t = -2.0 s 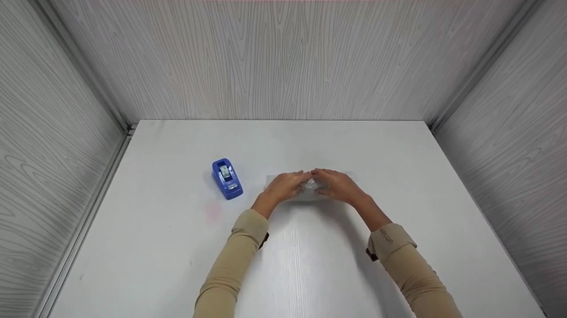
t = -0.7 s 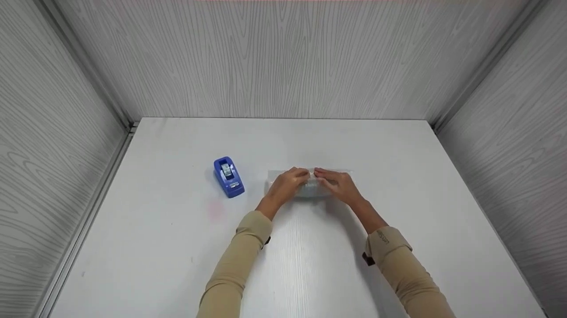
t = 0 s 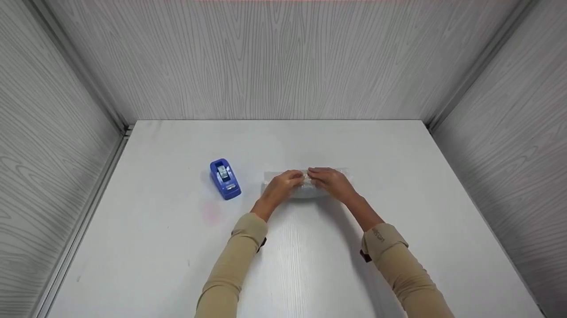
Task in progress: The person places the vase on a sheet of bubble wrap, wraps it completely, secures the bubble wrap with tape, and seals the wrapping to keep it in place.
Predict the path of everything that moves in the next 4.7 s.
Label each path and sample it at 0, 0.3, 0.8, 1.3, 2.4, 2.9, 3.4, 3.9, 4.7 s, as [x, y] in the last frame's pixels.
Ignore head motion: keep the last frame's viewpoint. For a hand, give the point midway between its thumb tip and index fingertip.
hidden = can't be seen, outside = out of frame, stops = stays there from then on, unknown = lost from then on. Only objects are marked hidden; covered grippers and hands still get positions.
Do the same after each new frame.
left hand: [300, 176] [300, 176] [253, 155] [220, 181] [227, 180] [229, 178] [229, 176] [225, 175] [224, 176]

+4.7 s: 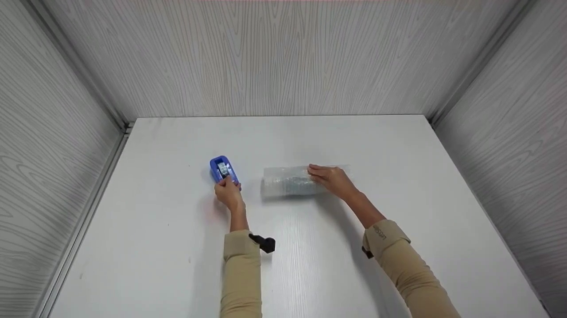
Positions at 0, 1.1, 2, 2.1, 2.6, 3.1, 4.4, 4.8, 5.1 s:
strip of clear tape: hidden [229, 181] [235, 197] [234, 196] stops
left hand: [224, 173] [229, 183] [230, 200] [227, 199] [227, 187] [227, 186] [229, 188] stops

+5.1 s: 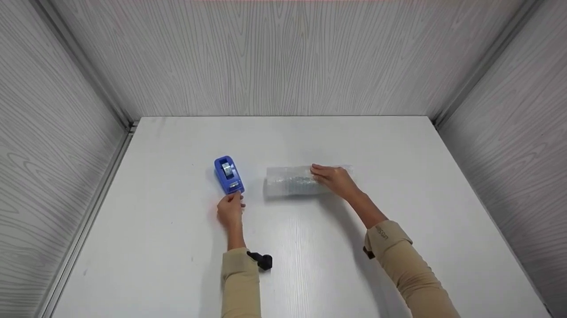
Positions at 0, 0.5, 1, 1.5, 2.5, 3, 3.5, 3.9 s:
strip of clear tape: [237, 192] [239, 189] [287, 173] [308, 175] stops
left hand: [235, 190] [238, 183] [283, 164] [304, 167] [303, 170] [300, 171] stops

